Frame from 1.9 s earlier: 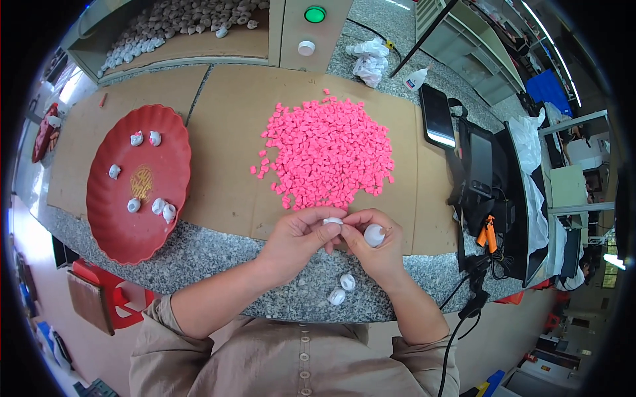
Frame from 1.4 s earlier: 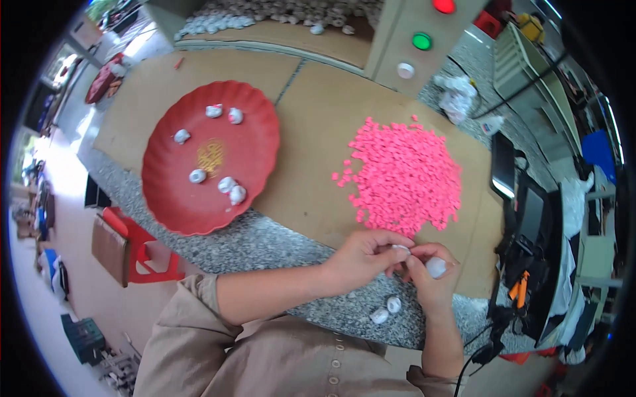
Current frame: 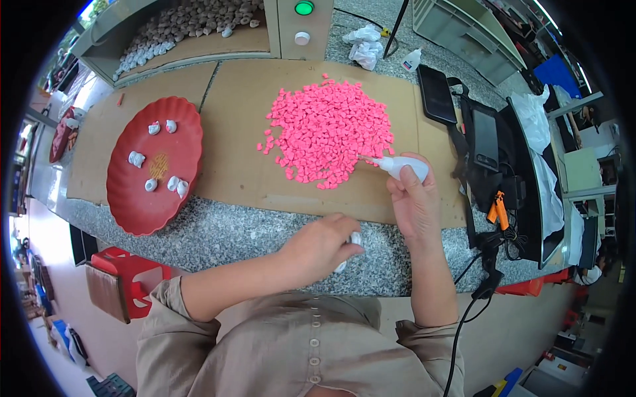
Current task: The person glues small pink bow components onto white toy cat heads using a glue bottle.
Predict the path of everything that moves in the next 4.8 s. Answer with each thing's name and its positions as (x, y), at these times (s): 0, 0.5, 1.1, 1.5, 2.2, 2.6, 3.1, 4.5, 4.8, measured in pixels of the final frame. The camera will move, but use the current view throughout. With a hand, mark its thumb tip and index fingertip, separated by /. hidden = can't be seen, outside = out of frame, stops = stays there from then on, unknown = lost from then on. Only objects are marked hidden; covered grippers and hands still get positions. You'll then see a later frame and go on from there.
translucent glue bottle: (402, 168) (399, 196) (393, 196) (393, 196) (389, 201) (381, 211) (388, 207) (395, 194) (417, 170)
white toy cat head: (355, 239) (328, 189) (328, 190) (327, 192) (327, 190) (327, 189) (326, 188) hidden (320, 183)
left hand: (352, 247)/(352, 230) (316, 185)/(331, 176) stops
right hand: (405, 165)/(406, 155) (399, 194)/(404, 180) (389, 195)/(398, 181) (387, 196)/(398, 182) (378, 203)/(394, 186) (363, 217)/(388, 194) (370, 213)/(391, 192) (392, 191)/(399, 183) (413, 170)/(419, 160)

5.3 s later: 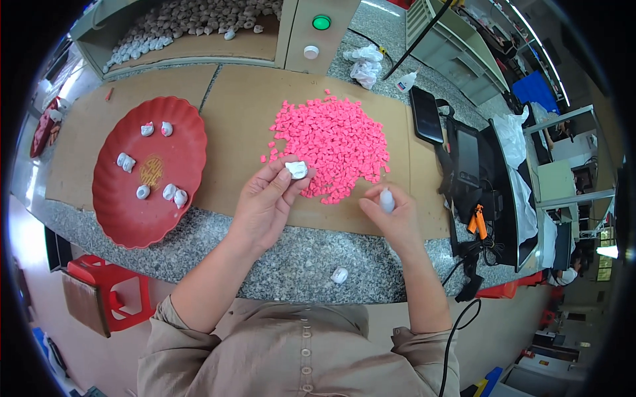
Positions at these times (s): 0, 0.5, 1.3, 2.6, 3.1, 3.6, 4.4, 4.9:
translucent glue bottle: (387, 200) (360, 206) (371, 213) (368, 213) (371, 207) (380, 198) (392, 209) (388, 209)
white toy cat head: (296, 170) (302, 176) (334, 210) (333, 210) (204, 139) (150, 166) stops
white toy cat head: (339, 275) (339, 275) (339, 275) (339, 275) (339, 275) (342, 274) (324, 203) (325, 205)
left hand: (286, 171)/(297, 160) (295, 176)/(307, 165) (327, 212)/(337, 202) (335, 212)/(342, 205) (215, 145)/(213, 134) (336, 273)/(331, 252) (312, 198)/(327, 192) (315, 200)/(329, 195)
right hand: (365, 202)/(370, 195) (342, 207)/(345, 198) (344, 216)/(348, 207) (344, 217)/(347, 210) (365, 196)/(361, 189) (386, 187)/(378, 175) (395, 206)/(398, 195) (389, 207)/(394, 197)

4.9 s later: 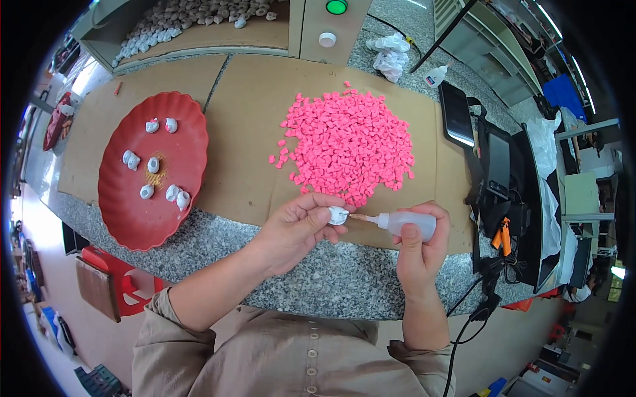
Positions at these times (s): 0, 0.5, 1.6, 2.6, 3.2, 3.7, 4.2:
translucent glue bottle: (407, 224) (406, 226) (405, 234) (408, 221) (425, 206) (392, 221) (386, 222)
white toy cat head: (337, 215) (336, 215) (335, 212) hidden (330, 209) (294, 177) hidden
right hand: (409, 223)/(415, 210) (407, 225)/(414, 212) (397, 234)/(416, 218) (410, 214)/(412, 206) (426, 204)/(426, 194) (371, 215)/(376, 212) (368, 215)/(367, 206)

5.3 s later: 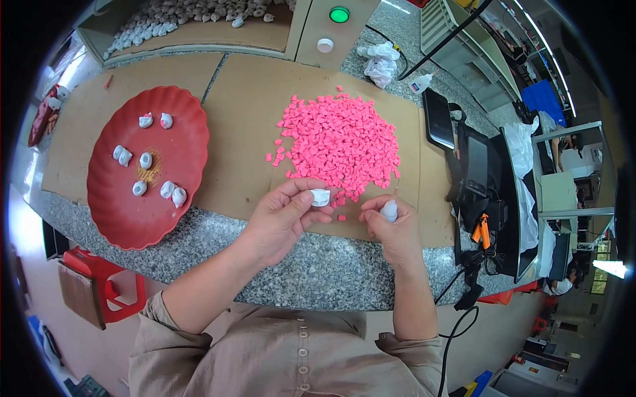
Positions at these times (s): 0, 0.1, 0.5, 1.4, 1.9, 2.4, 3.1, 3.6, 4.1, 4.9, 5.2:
translucent glue bottle: (390, 210) (393, 215) (360, 220) (384, 220) (379, 221) (386, 224) (380, 225) (375, 222) (369, 221) (358, 199) (390, 197)
white toy cat head: (320, 198) (313, 188) (307, 182) (340, 213) (340, 215) (341, 212) (339, 220) (332, 212) (327, 213) (146, 160) (156, 152)
small pink bow: (342, 217) (342, 217) (346, 215) (357, 209) (355, 211) (352, 216) (345, 221) hidden hidden hidden hidden
left hand: (309, 192)/(322, 182) (304, 183)/(317, 173) (294, 178)/(309, 168) (331, 207)/(346, 201) (331, 208)/(346, 204) (335, 208)/(347, 200) (334, 216)/(345, 209) (337, 214)/(341, 209) unknown
right hand: (367, 213)/(365, 207) (368, 214)/(366, 209) (344, 221)/(349, 210) (363, 212)/(361, 209) (355, 216)/(354, 207) (356, 219)/(358, 214) (351, 221)/(353, 216) (347, 219)/(347, 213) (341, 219)/(343, 215) (346, 186)/(336, 163) (384, 179)/(369, 157)

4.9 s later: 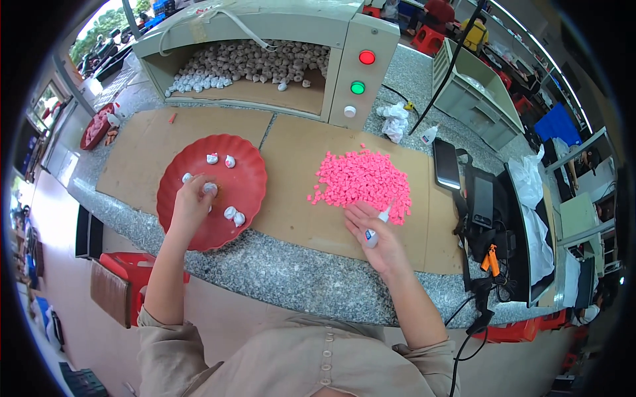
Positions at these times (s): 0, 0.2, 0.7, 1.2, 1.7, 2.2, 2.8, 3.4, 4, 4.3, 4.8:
translucent glue bottle: (375, 231) (399, 229) (411, 230) (425, 231) (425, 232) (427, 233) (414, 235) (417, 230) (421, 227) (422, 226) (413, 242)
white toy cat head: (210, 189) (219, 184) (242, 172) stops
bunch of white toy cat heads: hidden hidden hidden hidden hidden (291, 86) (372, 266) (359, 275) stops
white toy cat head: hidden hidden hidden hidden hidden hidden hidden (348, 249) (346, 228) (357, 228) (359, 237)
left hand: (211, 189)/(210, 181) (248, 188)/(248, 172) (285, 106)/(282, 95) (311, 74)/(302, 61) (301, 77)/(290, 71) (299, 92)/(301, 91) (368, 292)/(383, 275) (341, 265)/(346, 247) (348, 239)/(347, 230) (352, 223)/(361, 215) (352, 233)/(361, 228)
right hand: (364, 220)/(358, 204) (393, 214)/(384, 199) (411, 215)/(396, 201) (425, 225)/(414, 211) (411, 224)/(408, 214) (421, 219)/(414, 213) (404, 224)/(401, 220) (422, 222)/(414, 217) (424, 226)/(422, 217) (425, 224)/(426, 214) (415, 244)/(422, 232)

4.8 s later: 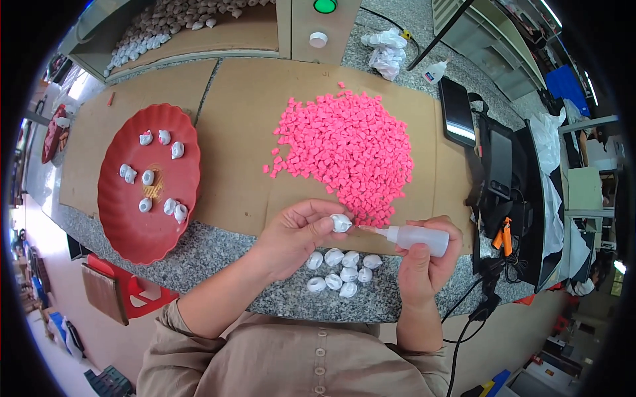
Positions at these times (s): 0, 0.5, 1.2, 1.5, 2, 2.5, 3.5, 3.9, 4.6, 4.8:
translucent glue bottle: (418, 239) (411, 240) (404, 249) (396, 257) (395, 262) (406, 245) (426, 220) (428, 232) (405, 228) (420, 222)
right hand: (420, 247)/(431, 221) (409, 251)/(423, 222) (392, 252)/(415, 230) (372, 262)/(406, 242) (365, 268)/(401, 250) (402, 251)/(418, 228) (427, 221)/(430, 212) (424, 228)/(430, 214) (395, 231)/(392, 219) (393, 226)/(394, 221)

